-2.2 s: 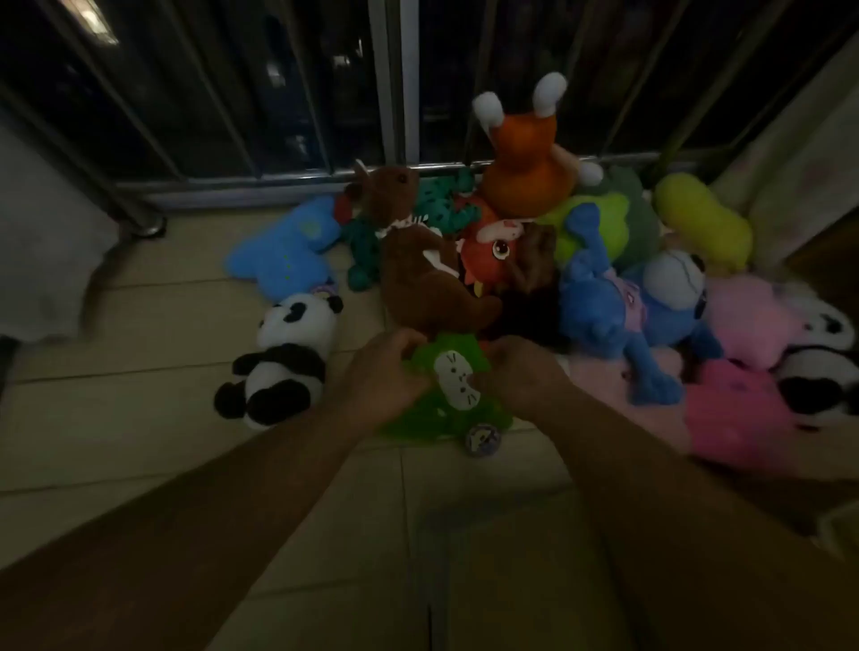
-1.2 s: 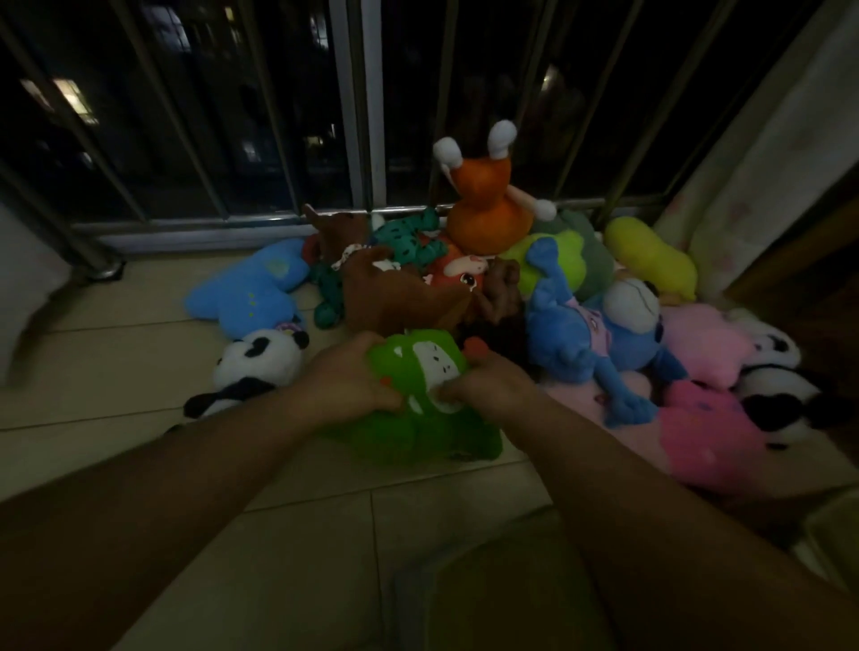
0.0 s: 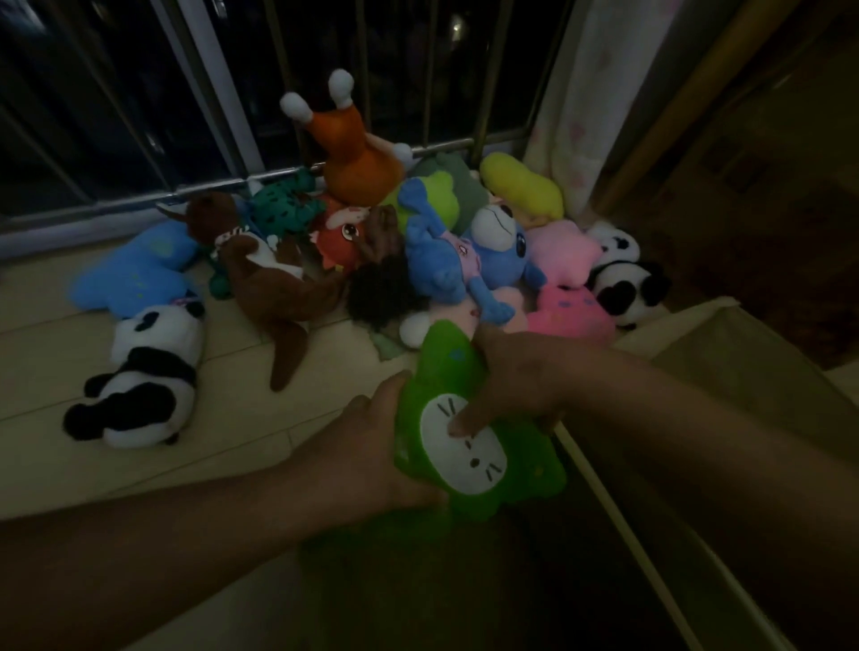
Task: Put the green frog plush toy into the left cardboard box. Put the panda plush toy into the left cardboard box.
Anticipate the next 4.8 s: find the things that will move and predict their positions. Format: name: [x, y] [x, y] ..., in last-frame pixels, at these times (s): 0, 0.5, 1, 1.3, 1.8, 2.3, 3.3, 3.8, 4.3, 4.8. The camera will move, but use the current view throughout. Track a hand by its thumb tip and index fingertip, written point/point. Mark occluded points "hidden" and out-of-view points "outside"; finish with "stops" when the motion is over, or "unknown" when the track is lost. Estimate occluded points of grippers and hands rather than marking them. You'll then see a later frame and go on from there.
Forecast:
green plush with white face: [463, 430] [428, 443] [396, 468] stops
panda plush: [145, 376] [145, 376] [145, 376] [145, 376] [158, 372] [173, 366] [419, 318] [482, 538] [463, 549] [442, 560]
left hand: [459, 505]/[429, 368] [431, 474]/[448, 383] [331, 323]/[322, 282] [241, 313]/[231, 278] [150, 351]/[135, 315] [140, 323]/[113, 305] [446, 220]/[372, 182] [614, 445]/[504, 364] [583, 415]/[505, 348] [730, 76]/[614, 67]
right hand: [454, 435]/[463, 349] [450, 425]/[472, 412] [339, 336]/[352, 330] [256, 321]/[266, 310] [158, 358]/[179, 348] [109, 368]/[149, 350] [425, 311]/[446, 271] [559, 539]/[578, 513] [609, 480]/[589, 441] [785, 145]/[735, 165]

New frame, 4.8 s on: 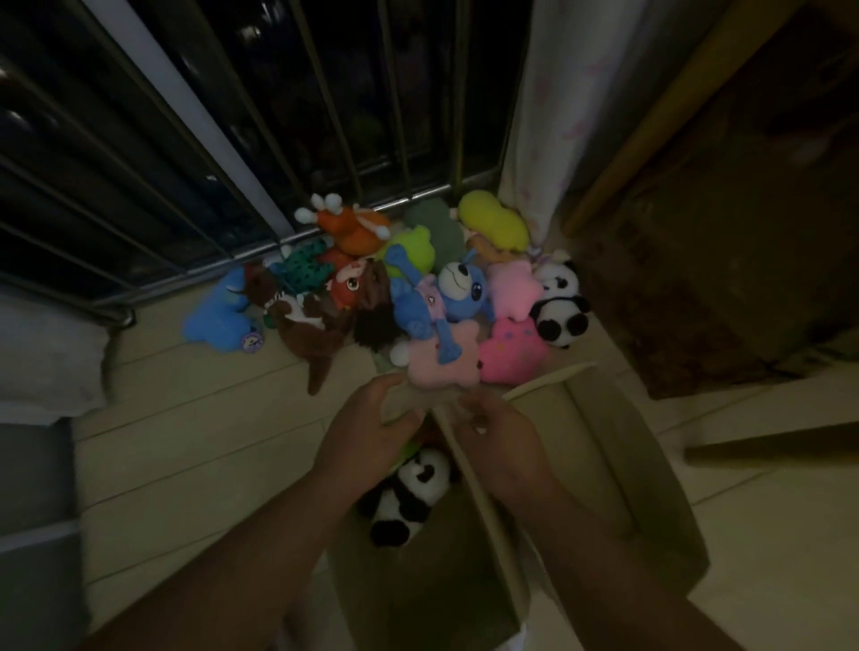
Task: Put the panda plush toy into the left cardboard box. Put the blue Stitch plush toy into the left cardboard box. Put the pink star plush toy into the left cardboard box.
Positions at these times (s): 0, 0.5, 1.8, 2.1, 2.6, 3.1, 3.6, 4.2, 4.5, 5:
blue Stitch-like plush: [436, 301] [436, 301] [439, 316] [437, 325] [403, 407] [409, 494] [445, 531] [443, 556] stops
left hand: [420, 407]/[404, 370] [396, 338]/[388, 319] [398, 296]/[393, 286] [419, 296]/[410, 311] [393, 456]/[384, 444] [364, 599]/[358, 590] [414, 650]/outside [364, 602]/[348, 553] [335, 514]/[324, 470] [395, 370]/[381, 352]
right hand: [453, 415]/[459, 401] [421, 346]/[431, 333] [435, 331]/[442, 310] [462, 360]/[454, 327] [419, 450]/[433, 423] [393, 611]/[390, 587] outside/[475, 634] [419, 598]/[420, 557] [388, 516]/[400, 477] [471, 381]/[469, 362]

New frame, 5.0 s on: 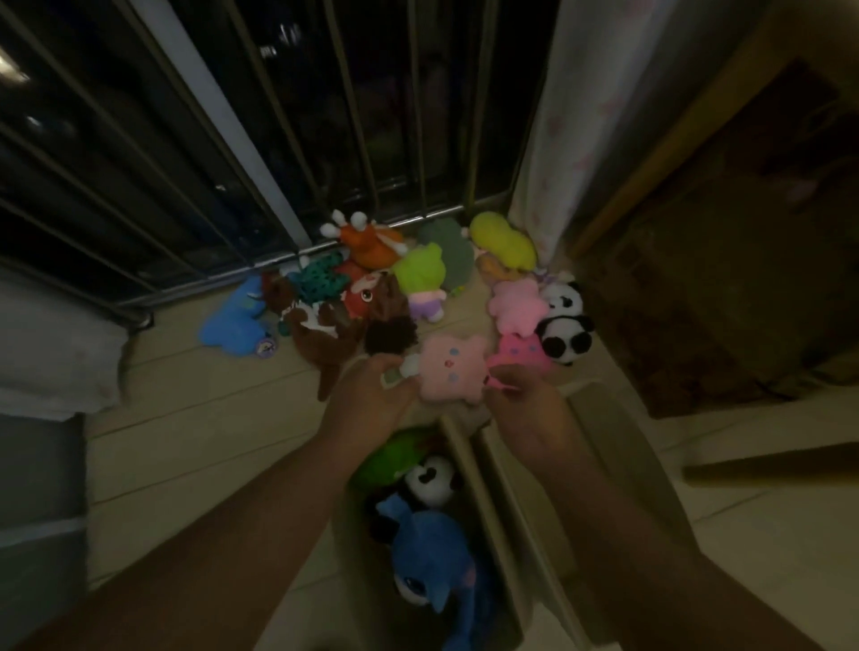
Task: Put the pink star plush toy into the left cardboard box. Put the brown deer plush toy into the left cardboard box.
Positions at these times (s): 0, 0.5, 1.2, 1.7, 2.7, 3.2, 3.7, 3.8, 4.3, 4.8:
pale pink bear-faced plush: [452, 368] [452, 368] [447, 371] [455, 338] [422, 458] [421, 481] [420, 481] stops
left hand: [419, 375]/[404, 358] [436, 329]/[430, 321] [443, 355]/[442, 334] [435, 318]/[432, 303] [351, 516]/[345, 461] [352, 570]/[342, 522] [366, 563]/[347, 513] [358, 546]/[336, 496] [325, 498]/[305, 446] [335, 347]/[323, 321]
right hand: [489, 387]/[486, 371] [459, 351]/[467, 346] [445, 363]/[468, 387] [447, 320]/[490, 329] [398, 526]/[458, 459] [409, 580]/[447, 503] [441, 544]/[450, 499] [431, 532]/[442, 488] [391, 492]/[409, 442] [377, 343]/[390, 321]

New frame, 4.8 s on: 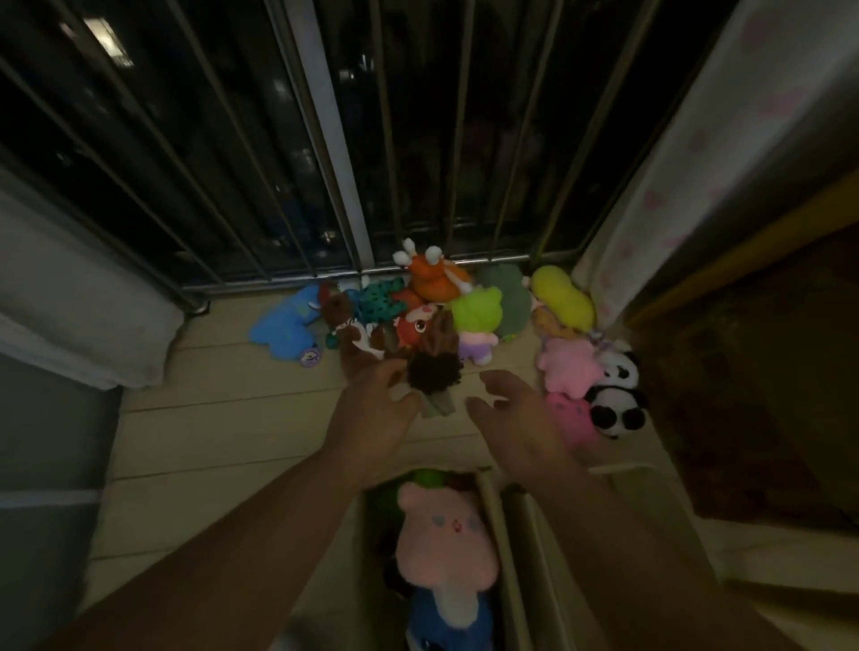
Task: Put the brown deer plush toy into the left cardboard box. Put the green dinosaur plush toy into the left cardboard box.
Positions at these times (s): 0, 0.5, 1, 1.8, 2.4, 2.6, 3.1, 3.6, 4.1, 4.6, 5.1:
brown kangaroo-like plush: [357, 341] [357, 341] [363, 350] [423, 342] [442, 458] [430, 526] [427, 618] [394, 618] stops
left hand: [422, 388]/[411, 358] [351, 332]/[352, 324] [361, 344]/[355, 317] [415, 337]/[410, 287] [444, 491]/[433, 417] [420, 582]/[407, 506] outside/[386, 647] outside outside/[358, 550] [386, 469]/[374, 404] [377, 331]/[371, 298]
right hand: [467, 394]/[479, 371] [378, 343]/[378, 338] [362, 344]/[375, 324] [417, 339]/[441, 297] [456, 508]/[481, 427] [433, 600]/[456, 514] outside outside outside/[483, 586] [481, 483]/[494, 439] [437, 342]/[444, 322]

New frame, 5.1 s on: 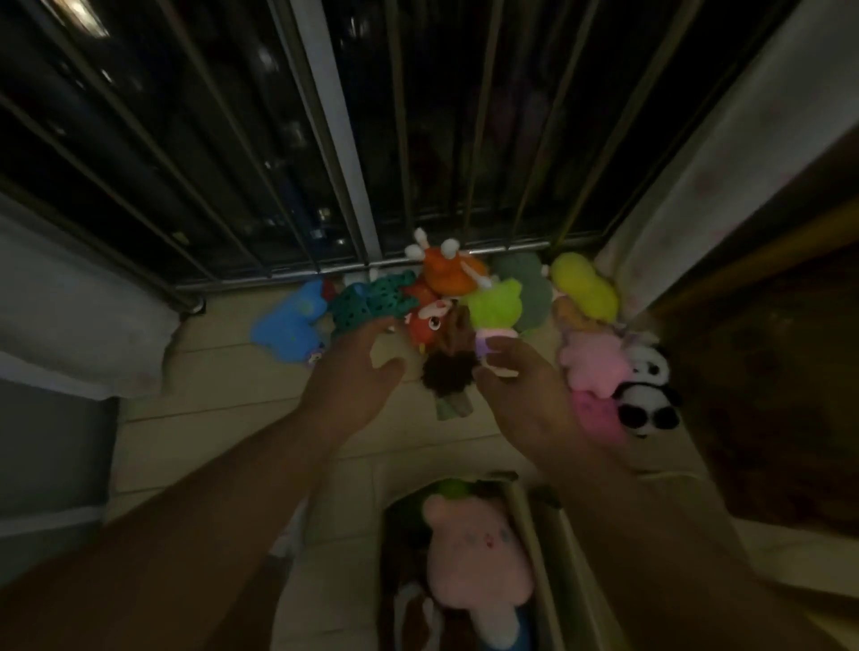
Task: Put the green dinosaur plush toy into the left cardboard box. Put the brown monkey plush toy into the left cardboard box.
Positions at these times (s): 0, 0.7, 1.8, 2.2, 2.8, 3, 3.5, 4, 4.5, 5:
dark green spotted dinosaur plush: [372, 302] [376, 302] [438, 350] [459, 539] outside outside outside outside outside outside
left hand: [404, 354]/[395, 313] [367, 297]/[365, 272] [427, 345]/[417, 292] [455, 550]/[420, 465] outside/[453, 637] outside/[488, 647] outside/[490, 645] outside/[480, 637] [477, 619]/[438, 542] [496, 450]/[468, 396]
right hand: [477, 368]/[483, 341] [376, 320]/[391, 320] [438, 358]/[466, 326] [467, 563]/[494, 499] outside outside/[565, 650] outside/[537, 635] outside/[559, 649] [543, 608]/[561, 543] [566, 465]/[583, 415]

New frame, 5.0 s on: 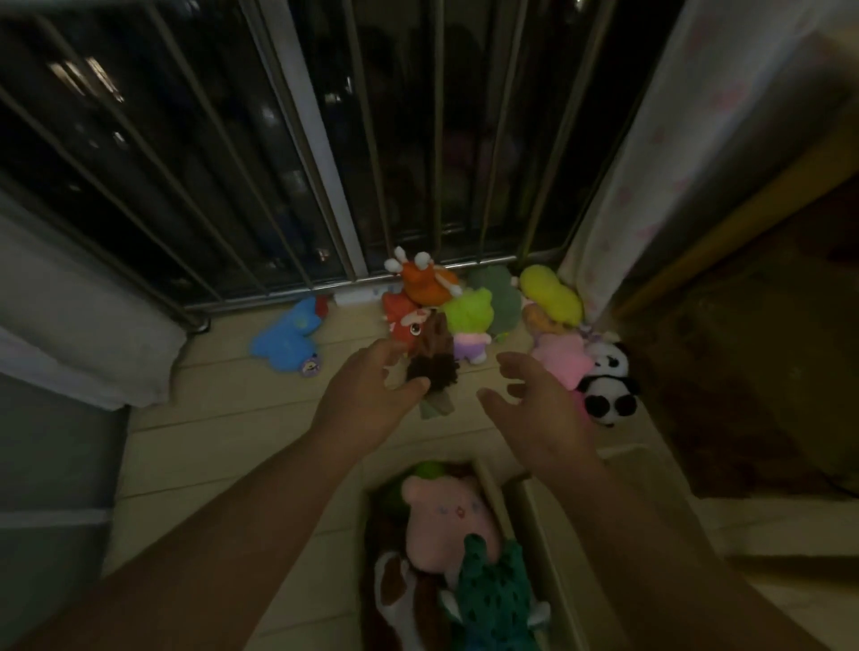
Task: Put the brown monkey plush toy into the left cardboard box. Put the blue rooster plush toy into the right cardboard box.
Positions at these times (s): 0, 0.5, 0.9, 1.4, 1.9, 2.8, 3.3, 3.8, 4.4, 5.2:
brown doll with dark hair: [432, 353] [432, 353] [432, 353] [432, 350] [429, 344] [463, 407] [399, 517] [400, 540] [371, 550] [371, 550]
left hand: [428, 378]/[410, 343] [423, 336]/[418, 321] [418, 339]/[416, 323] [432, 345]/[426, 336] [433, 337]/[427, 322] [460, 392]/[443, 363] [397, 493]/[386, 463] [395, 533]/[391, 515] [373, 449]/[369, 426] unknown
right hand: [481, 387]/[497, 355] [454, 348]/[469, 333] [433, 352]/[437, 341] [429, 361]/[444, 338] [419, 350]/[442, 331] [455, 425]/[492, 363] [397, 522]/[420, 482] [404, 538]/[407, 525] [416, 444]/[420, 432] unknown

